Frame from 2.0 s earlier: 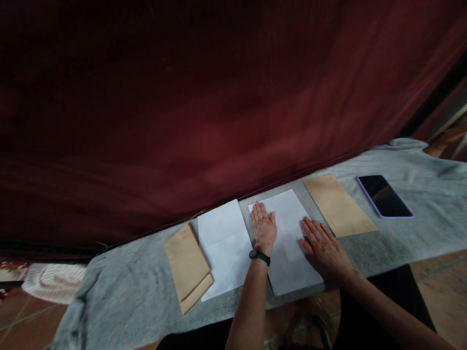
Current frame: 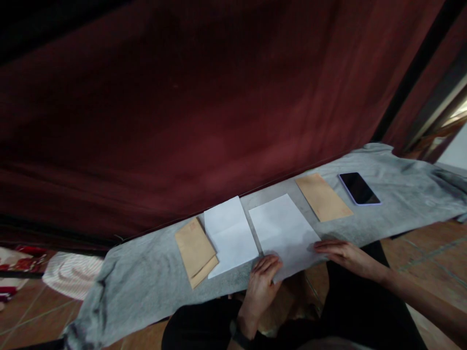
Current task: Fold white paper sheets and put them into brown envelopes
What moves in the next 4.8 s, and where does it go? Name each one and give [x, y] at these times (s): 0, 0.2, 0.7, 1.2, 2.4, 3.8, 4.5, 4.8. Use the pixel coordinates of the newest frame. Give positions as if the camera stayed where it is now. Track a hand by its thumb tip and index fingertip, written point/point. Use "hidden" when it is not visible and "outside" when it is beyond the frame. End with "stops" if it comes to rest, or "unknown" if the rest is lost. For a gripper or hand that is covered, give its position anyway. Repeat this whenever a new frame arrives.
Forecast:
white paper sheet: [285, 234] [285, 234] [284, 224] [279, 219] stops
left hand: [275, 274]/[284, 267] [269, 272]/[284, 262] [268, 250]/[272, 248] [259, 232]/[262, 240] [254, 225]/[253, 227] [271, 229]/[261, 217] [271, 217]/[259, 210] [272, 225]/[259, 217]
right hand: [324, 254]/[312, 252] [323, 256]/[312, 251] [313, 232]/[312, 234] [303, 219]/[304, 220] [281, 224]/[277, 212] [278, 213]/[275, 202] [283, 211]/[281, 198] [283, 211]/[282, 199]

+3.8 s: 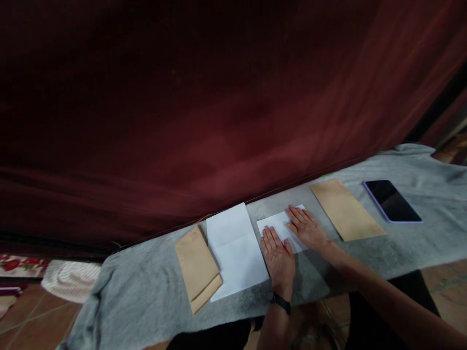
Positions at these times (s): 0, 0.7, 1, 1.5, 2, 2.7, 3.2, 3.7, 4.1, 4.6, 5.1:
white paper sheet: [285, 231] [289, 231] [287, 231] [290, 232] [292, 234] [293, 241] [304, 221] [293, 226] [292, 226] stops
left hand: [283, 243]/[271, 229] [282, 230]/[268, 220] [283, 240]/[268, 229] [287, 248]/[273, 234] [291, 257]/[285, 238] [296, 234]/[290, 220] [304, 258]/[305, 238] [276, 242]/[277, 239] [275, 244]/[265, 233] [275, 245]/[270, 234] [307, 239]/[297, 224]
right hand: [290, 225]/[286, 212] [296, 223]/[294, 208] [297, 223]/[294, 208] [292, 209]/[291, 208] unknown

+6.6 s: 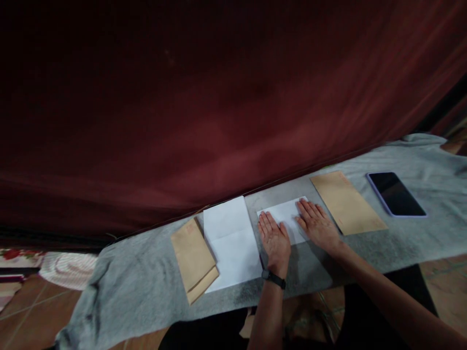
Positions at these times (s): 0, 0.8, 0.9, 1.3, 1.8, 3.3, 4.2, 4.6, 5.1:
white paper sheet: [287, 223] [286, 222] [286, 223] [288, 222] [289, 222] [290, 223] [293, 210] [288, 233] [290, 232]
left hand: [280, 226]/[268, 214] [286, 248]/[272, 233] [286, 248]/[273, 232] [284, 248]/[273, 232] [291, 220]/[279, 207] [282, 226]/[268, 214] [288, 253]/[279, 233] [276, 275]/[269, 252] [318, 252]/[316, 236]
right hand: [299, 220]/[298, 203] [299, 219]/[299, 203] [298, 224]/[295, 207] [300, 238]/[295, 222] [301, 239]/[296, 222] [304, 224]/[308, 206] [317, 209]/[316, 210] [316, 257]/[302, 255] [320, 273]/[303, 267]

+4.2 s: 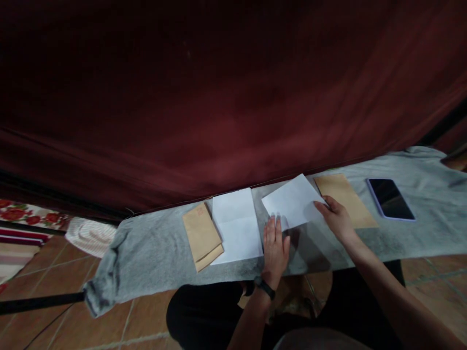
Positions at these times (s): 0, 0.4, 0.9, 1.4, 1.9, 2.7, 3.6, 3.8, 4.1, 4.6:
white paper sheet: [295, 202] [289, 221] [290, 222] [292, 232] [291, 228] [289, 219] [289, 225] stops
left hand: [286, 238]/[280, 220] [274, 253]/[270, 234] [312, 240]/[313, 227] [288, 240]/[287, 225] [276, 256]/[288, 246] [278, 227]/[280, 230] [274, 234]/[276, 235] [273, 231]/[274, 233] [271, 226]/[270, 226] [271, 224]/[269, 225]
right hand: [316, 202]/[315, 204] [310, 243]/[298, 240] [312, 258]/[298, 252] [312, 259]/[300, 248] [315, 255]/[304, 246] [310, 222]/[308, 227] [308, 226]/[309, 227] [306, 223]/[309, 225] [305, 217]/[308, 220] [299, 227]/[295, 219]

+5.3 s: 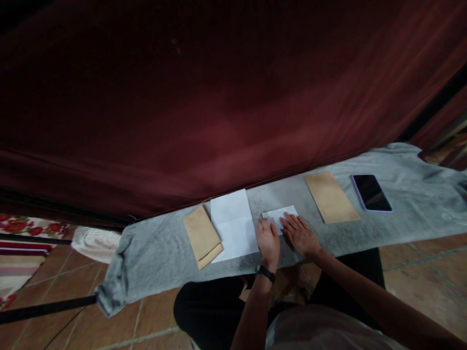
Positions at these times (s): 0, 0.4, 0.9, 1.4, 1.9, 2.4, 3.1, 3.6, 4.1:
left hand: [273, 226]/[270, 220] [293, 242]/[281, 225] [292, 243]/[281, 225] [283, 238]/[277, 223] [284, 235]/[277, 219] [284, 235]/[280, 220] [284, 236]/[281, 220] [280, 233]/[276, 219] [278, 228]/[271, 215]
right hand: [287, 232]/[281, 220] [289, 232]/[282, 219] [299, 225]/[296, 209] [292, 229]/[288, 217] [293, 229]/[289, 216] [292, 229]/[289, 216] [292, 230]/[288, 216] [285, 226]/[281, 215] [291, 224]/[290, 208]

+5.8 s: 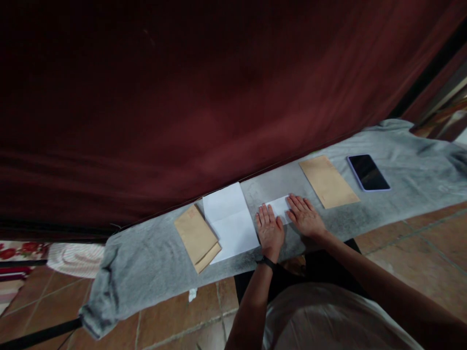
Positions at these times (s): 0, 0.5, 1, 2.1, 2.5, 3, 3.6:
right hand: [290, 213]/[288, 198] [290, 213]/[287, 199] [284, 220]/[277, 209] [298, 209]/[295, 198] [297, 207]/[295, 207] [296, 215]/[288, 208] [292, 226]/[285, 215]

